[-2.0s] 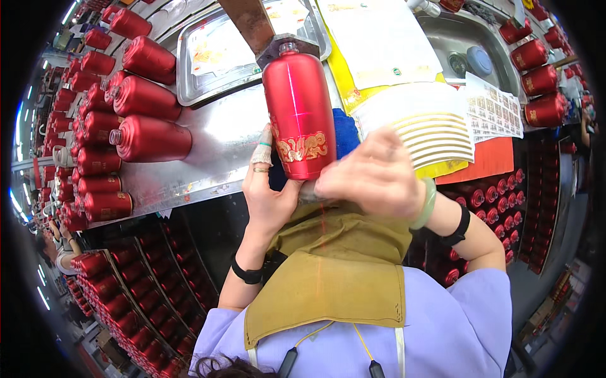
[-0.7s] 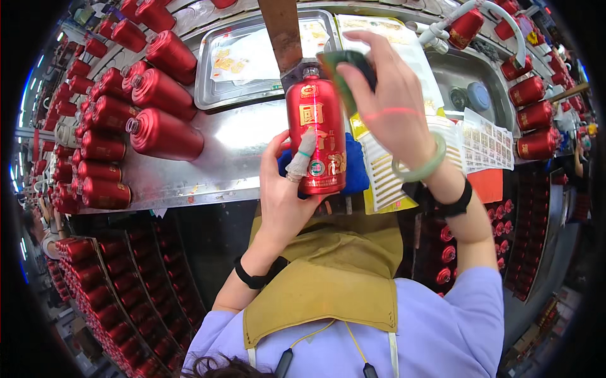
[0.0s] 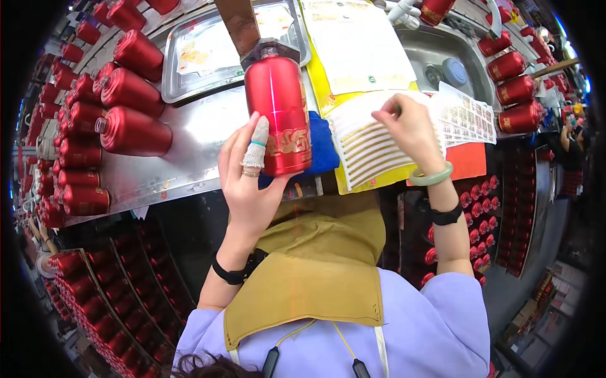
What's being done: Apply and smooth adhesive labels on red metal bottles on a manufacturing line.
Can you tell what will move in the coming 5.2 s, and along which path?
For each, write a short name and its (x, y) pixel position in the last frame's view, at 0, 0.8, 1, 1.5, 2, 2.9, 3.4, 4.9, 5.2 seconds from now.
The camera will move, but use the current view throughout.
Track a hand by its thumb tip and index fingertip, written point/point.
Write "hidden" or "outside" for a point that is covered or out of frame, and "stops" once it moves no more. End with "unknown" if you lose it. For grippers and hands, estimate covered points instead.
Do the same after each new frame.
dark green scraper card: (396, 112) (369, 159) (352, 167) (347, 167) (345, 165) (355, 163) stops
thin gold strip label: hidden (317, 160) (301, 169) (297, 168) (293, 169) (298, 167) stops
left hand: (284, 165)/(262, 118) (293, 164)/(254, 122) (296, 177)/(257, 126) unknown
right hand: (374, 114)/(387, 113) (337, 159)/(341, 154) (325, 164)/(329, 163) (312, 165)/(320, 165) (311, 164)/(320, 164) (323, 163)/(331, 162) (324, 163)/(332, 164) (321, 164)/(332, 162) (319, 163)/(330, 161)

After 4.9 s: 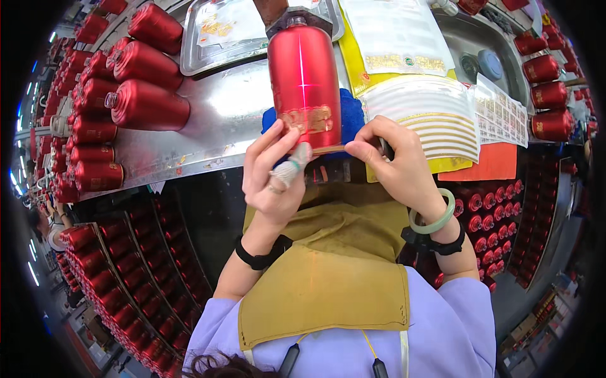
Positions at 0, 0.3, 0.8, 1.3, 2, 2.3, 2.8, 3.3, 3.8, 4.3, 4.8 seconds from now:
dark green scraper card: (386, 149) (384, 148) (382, 149) (377, 146) (369, 143) (367, 144) (367, 146) (345, 162) (342, 162) (349, 160) (407, 130)
thin gold strip label: (326, 149) (325, 148) (326, 149) (320, 149) (313, 150) (319, 151) (300, 152) (313, 150) (314, 148) (311, 149) (310, 152)
left hand: (308, 147)/(300, 136) (300, 149)/(279, 134) (299, 146)/(281, 134) (292, 150)/(281, 137) (296, 151)/(282, 134) (297, 152)/(283, 134) (314, 158)/(313, 135) (303, 147)/(303, 121) (308, 142)/(306, 117) (304, 141)/(278, 109) (308, 145)/(275, 99)
right hand: (350, 147)/(362, 145) (348, 146)/(359, 145) (346, 146)/(358, 145) (342, 143)/(355, 142) (332, 141)/(346, 143) (332, 137)/(339, 143) (371, 132)/(370, 118) (350, 143)/(352, 135) (348, 142)/(349, 135) (356, 141)/(357, 134) (413, 114)/(405, 106)

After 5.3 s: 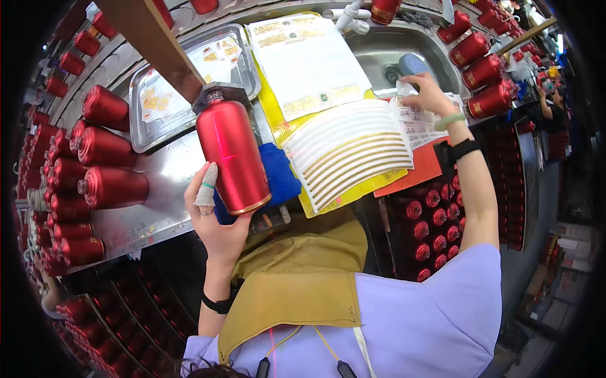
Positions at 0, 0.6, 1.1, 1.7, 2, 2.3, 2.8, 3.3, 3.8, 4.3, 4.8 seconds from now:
red metal bottle: (232, 155) (230, 155) (227, 158) stops
dark green scraper card: hidden hidden hidden (266, 119) (267, 112) (267, 111) (268, 112) (268, 111) (268, 112) (272, 106) (201, 105)
thin gold strip label: (251, 207) (250, 207) (247, 210) (240, 211) (239, 210) (239, 210) (236, 211) (238, 211) (236, 211) (236, 213) (241, 209)
left hand: (252, 199)/(213, 165) (251, 201)/(216, 168) (258, 197)/(209, 165) (237, 158)/(208, 135) (241, 157)/(218, 132) (241, 159)/(216, 131) (229, 159)/(213, 130) (241, 163)/(213, 131) (240, 164)/(212, 132) (238, 166)/(212, 132) (243, 166)/(217, 133)
right hand: (405, 101)/(404, 82) (392, 94)/(395, 93) (368, 64)/(374, 58) (234, 137)/(244, 127) (227, 128)/(246, 109) (226, 133)/(246, 110) (226, 126)/(245, 109) (228, 125)/(245, 111) (231, 125)/(245, 111) (270, 98)/(260, 86) (218, 111)/(205, 103)

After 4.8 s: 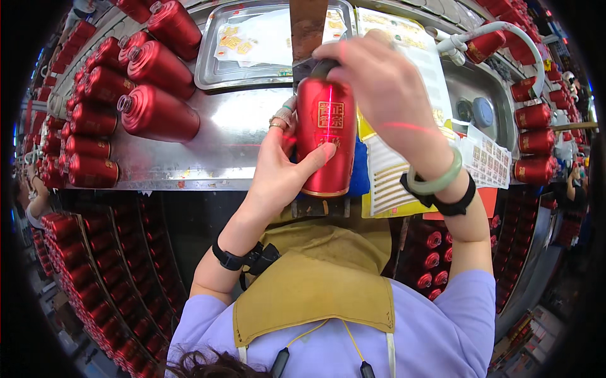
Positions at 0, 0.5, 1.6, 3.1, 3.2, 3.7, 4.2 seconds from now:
red metal bottle: (159, 114) (159, 114) (159, 114) (276, 153) (318, 157) (321, 135) (324, 136)
dark green scraper card: (324, 70) (317, 122) (302, 36) (358, 161) (365, 148) (389, 99) hidden
thin gold strip label: (325, 194) (321, 194) (319, 205) hidden hidden hidden hidden
small square gold seal label: (331, 115) hidden (318, 110) hidden hidden hidden hidden
left hand: (334, 149)/(308, 103) (253, 94)/(276, 86) (350, 114)/(330, 96) (258, 132)/(261, 105) (303, 121)/(309, 110) (317, 113)/(306, 96) (336, 148)/(293, 93)
right hand: (338, 84)/(332, 71) (334, 129)/(328, 112) (333, 43)/(325, 11) (327, 162)/(339, 107) (330, 161)/(349, 109) (364, 89)/(362, 82) (345, 42)/(347, 41)

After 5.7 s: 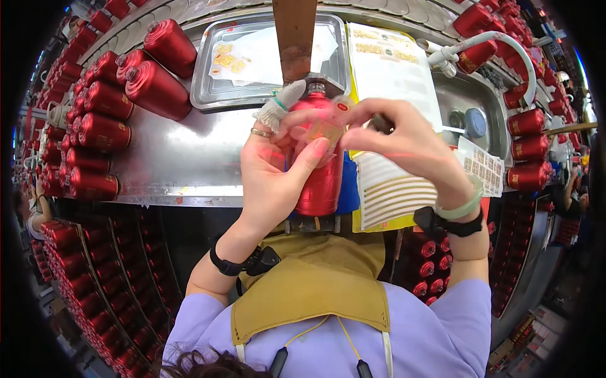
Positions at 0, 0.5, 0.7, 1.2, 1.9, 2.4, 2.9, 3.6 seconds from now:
dark green scraper card: (381, 124) (399, 146) (365, 134) (362, 125) (362, 125) (361, 123) (375, 105) (359, 105)
large gold character label: (325, 130) (342, 144) (320, 151) stops
left hand: (325, 144)/(303, 91) (306, 143)/(297, 113) (299, 141)/(295, 113) (327, 164)/(291, 115) unknown
right hand: (345, 126)/(348, 125) (356, 144)/(366, 139) (329, 135)/(337, 132) (327, 123)/(334, 122) (326, 123)/(332, 123) (325, 122)/(333, 123) (344, 92)/(346, 90) (322, 99)/(326, 106)

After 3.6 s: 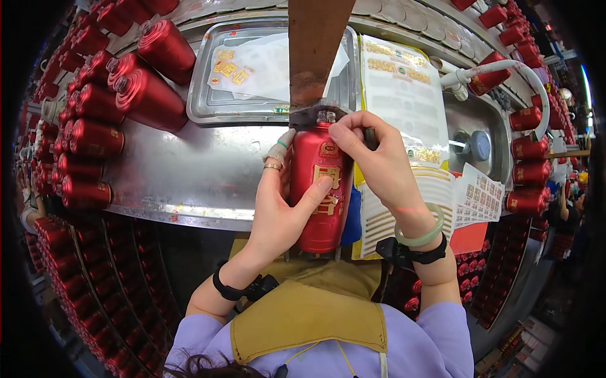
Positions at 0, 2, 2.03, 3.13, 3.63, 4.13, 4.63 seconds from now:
dark green scraper card: (370, 138) (365, 154) (361, 156) (379, 136) (368, 146) (368, 149) (369, 140)
left hand: (328, 179)/(295, 133) (331, 193)/(297, 138) (332, 194)/(298, 138) (292, 136)/(295, 120) (320, 132)/(318, 121) (320, 135)/(319, 121) (328, 165)/(309, 116)
right hand: (331, 130)/(334, 135) (323, 170)/(344, 132) (327, 167)/(346, 130) (376, 143)/(368, 121) (336, 139)/(348, 132) (337, 144)/(348, 133) (360, 133)/(365, 120)

